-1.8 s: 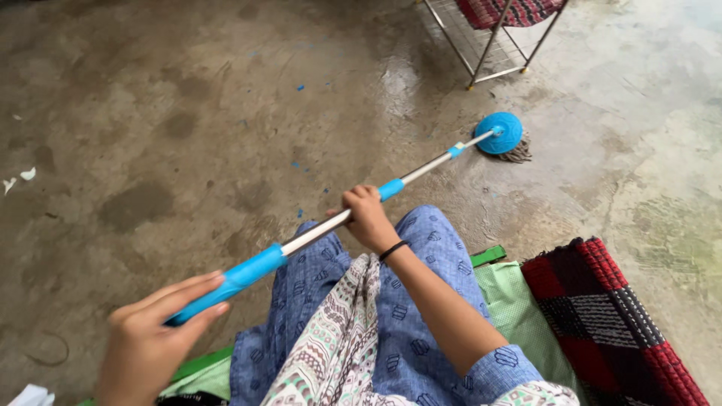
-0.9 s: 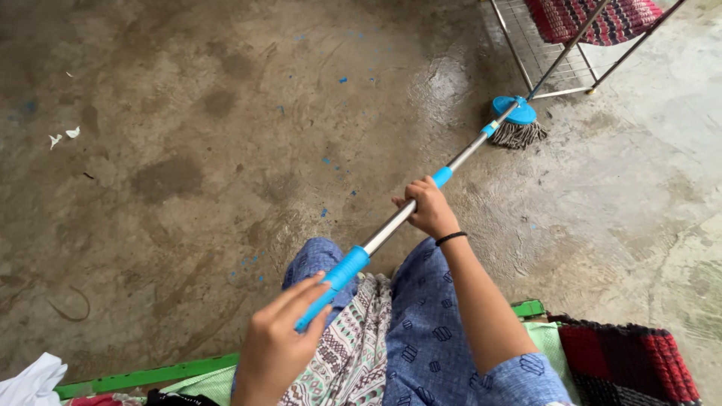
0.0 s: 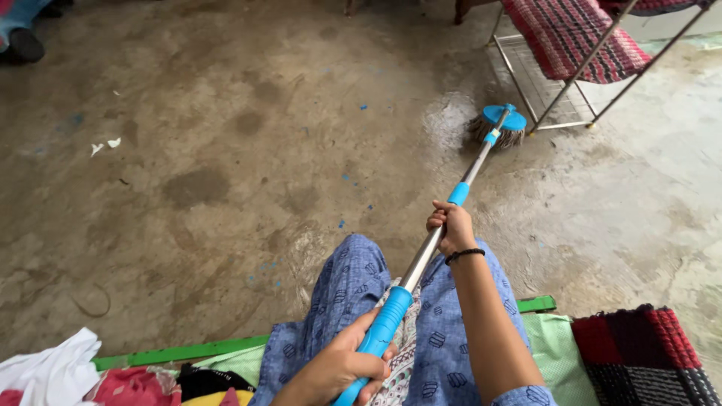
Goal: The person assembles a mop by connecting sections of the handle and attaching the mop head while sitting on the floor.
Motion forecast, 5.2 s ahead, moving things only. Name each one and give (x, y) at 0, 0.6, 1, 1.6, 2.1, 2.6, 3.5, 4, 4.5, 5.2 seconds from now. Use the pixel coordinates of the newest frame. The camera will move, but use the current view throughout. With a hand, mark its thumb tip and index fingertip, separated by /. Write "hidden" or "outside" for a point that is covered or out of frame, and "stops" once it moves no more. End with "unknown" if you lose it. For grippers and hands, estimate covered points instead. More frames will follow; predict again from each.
blue spin mop with metal handle: (458, 194) (413, 216) (421, 194) (450, 156) (420, 187) (383, 195) (449, 167) (440, 187) (451, 158) (468, 138)
left hand: (385, 374)/(402, 315) (373, 396)/(376, 324) (386, 329)/(388, 282) (440, 264)/(429, 234) (375, 324)/(376, 274) (293, 313)/(296, 277) (419, 274)/(410, 236) (423, 320)/(407, 288) (442, 264)/(425, 245) (410, 236)/(402, 223)
right hand: (437, 201)/(445, 208) (400, 227)/(408, 227) (400, 217)/(415, 211) (428, 219)/(443, 193) (399, 232)/(395, 225) (382, 229)/(387, 213) (416, 230)/(425, 226) (405, 258)/(419, 247) (429, 236)/(426, 250) (445, 207)/(448, 215)

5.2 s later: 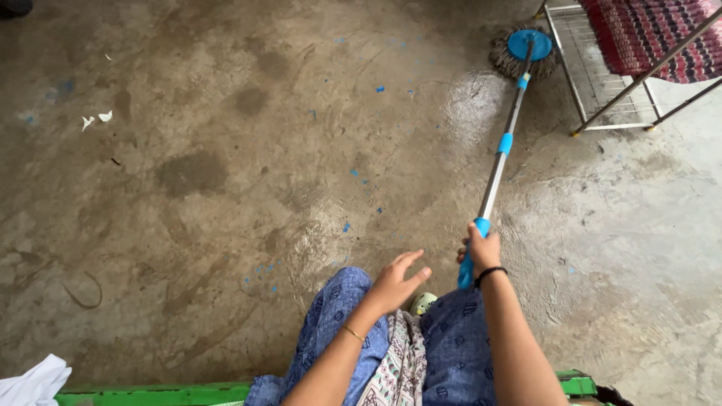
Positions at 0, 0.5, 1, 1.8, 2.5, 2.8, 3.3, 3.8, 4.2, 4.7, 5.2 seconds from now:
blue spin mop with metal handle: (505, 143) (508, 127) (497, 202) (465, 178) (395, 196) (320, 237) (297, 257) (364, 247) (451, 211) (394, 213) (360, 172)
left hand: (428, 271)/(419, 249) (404, 242)/(396, 215) (492, 295)/(507, 277) (469, 269)/(467, 264) (452, 274)/(444, 265) (403, 288)/(398, 283) (385, 285)/(386, 280) (467, 283)/(489, 260) (540, 277)/(561, 276) (439, 257)/(446, 258) (377, 261)/(395, 234)
right hand: (470, 223)/(473, 232) (458, 224)/(476, 221) (472, 346)/(490, 335) (450, 319)/(464, 300) (458, 343)/(452, 304) (425, 370)/(417, 333) (412, 366)/(419, 341) (519, 381)/(542, 362) (614, 379)/(629, 337) (480, 370)/(484, 327) (424, 277)/(423, 247)

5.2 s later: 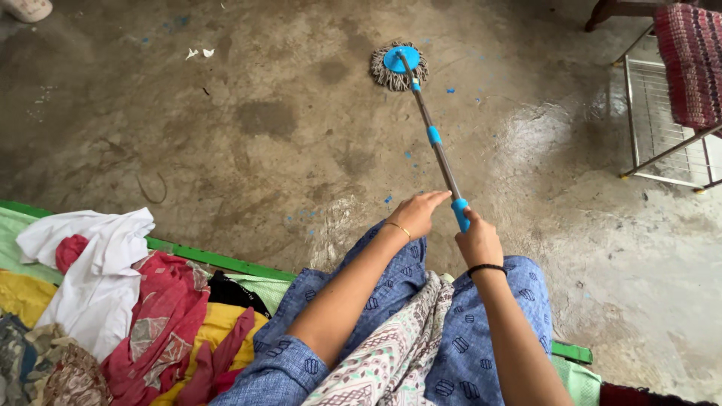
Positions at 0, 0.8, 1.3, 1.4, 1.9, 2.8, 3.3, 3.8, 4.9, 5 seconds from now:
blue spin mop with metal handle: (433, 135) (436, 165) (418, 111) (420, 98) (414, 95) (421, 157) (414, 173) (363, 191) (335, 191) (334, 193)
left hand: (428, 211)/(449, 192) (459, 239)/(483, 218) (424, 212)/(437, 175) (415, 206)/(424, 168) (422, 213)/(423, 171) (480, 217)/(484, 200) (478, 239)/(480, 232) (457, 236)/(453, 226) (412, 230)/(408, 223) (415, 232)/(410, 225)
right hand: (463, 236)/(468, 211) (471, 306)/(486, 275) (454, 220)/(459, 199) (455, 200)/(458, 182) (437, 189)/(447, 184) (536, 299)/(539, 250) (522, 307)/(524, 266) (523, 292)/(503, 246) (447, 279)/(445, 254) (446, 281)/(445, 255)

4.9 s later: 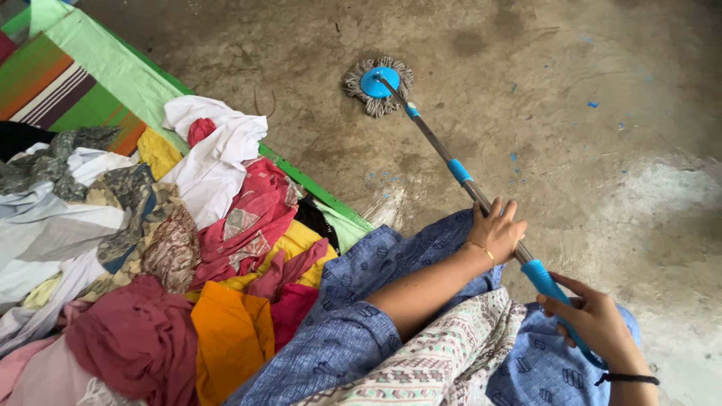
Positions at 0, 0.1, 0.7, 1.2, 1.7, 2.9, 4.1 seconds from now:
blue spin mop with metal handle: (459, 170) (457, 172) (467, 177) (487, 184) (459, 179) (433, 122) (495, 194)
left hand: (519, 241)/(517, 232) (520, 243)/(517, 235) (520, 258)/(524, 248) (534, 267)/(530, 261) (505, 271)/(500, 262) (464, 200)/(470, 197) (479, 187)/(492, 180)
right hand: (540, 302)/(546, 278) (538, 303)/(545, 280) (536, 319)/(554, 286) (565, 343)/(583, 313) (527, 342)/(535, 316) (479, 245)/(481, 216) (668, 378)/(667, 332)

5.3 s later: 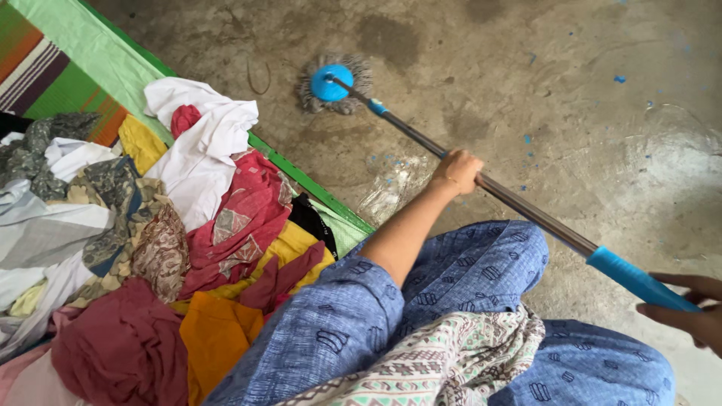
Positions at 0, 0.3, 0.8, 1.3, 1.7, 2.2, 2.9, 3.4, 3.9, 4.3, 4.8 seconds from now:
blue spin mop with metal handle: (453, 160) (403, 168) (364, 160) (376, 171) (506, 189) (525, 175) (433, 151) (361, 158) (336, 166) (328, 170) (323, 132)
left hand: (476, 179)/(472, 177) (432, 184)/(429, 178) (393, 175)/(392, 165) (413, 182)/(410, 178) (570, 220)/(561, 212) (588, 210)/(581, 201) (476, 182)/(467, 180) (404, 185)/(400, 178) (419, 207)/(411, 202) (415, 216)/(408, 214) (377, 179)/(372, 153)
right hand: (640, 312)/(656, 276) (584, 283)/(594, 254) (503, 271)/(499, 235) (539, 288)/(526, 249) (652, 327)/(661, 297) (653, 328)/(675, 320) (594, 296)/(622, 306) (516, 258)/(552, 260) (472, 269)/(499, 251) (451, 281)/(470, 253) (418, 228)/(433, 205)

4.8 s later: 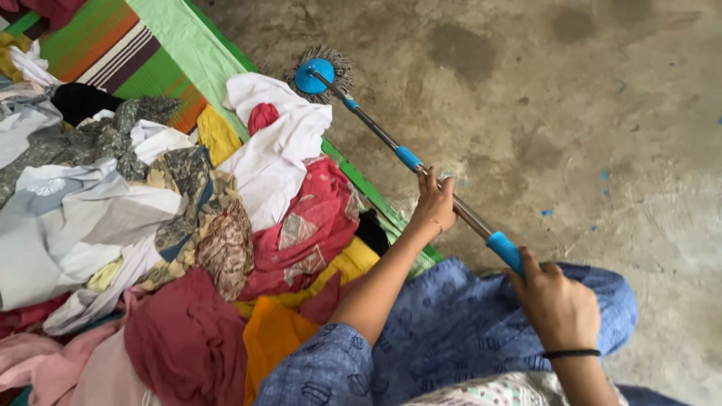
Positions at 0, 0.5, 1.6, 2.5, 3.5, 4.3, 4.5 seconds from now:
blue spin mop with metal handle: (408, 158) (392, 119) outside outside outside (712, 170) (713, 166)
left hand: (453, 208)/(451, 181) (437, 178)/(442, 167) outside outside outside (594, 236)/(572, 237) (581, 247)/(567, 250)
right hand: (508, 273)/(526, 249) (469, 219)/(473, 184) outside outside outside (647, 260)/(654, 248) (591, 229)/(631, 179)

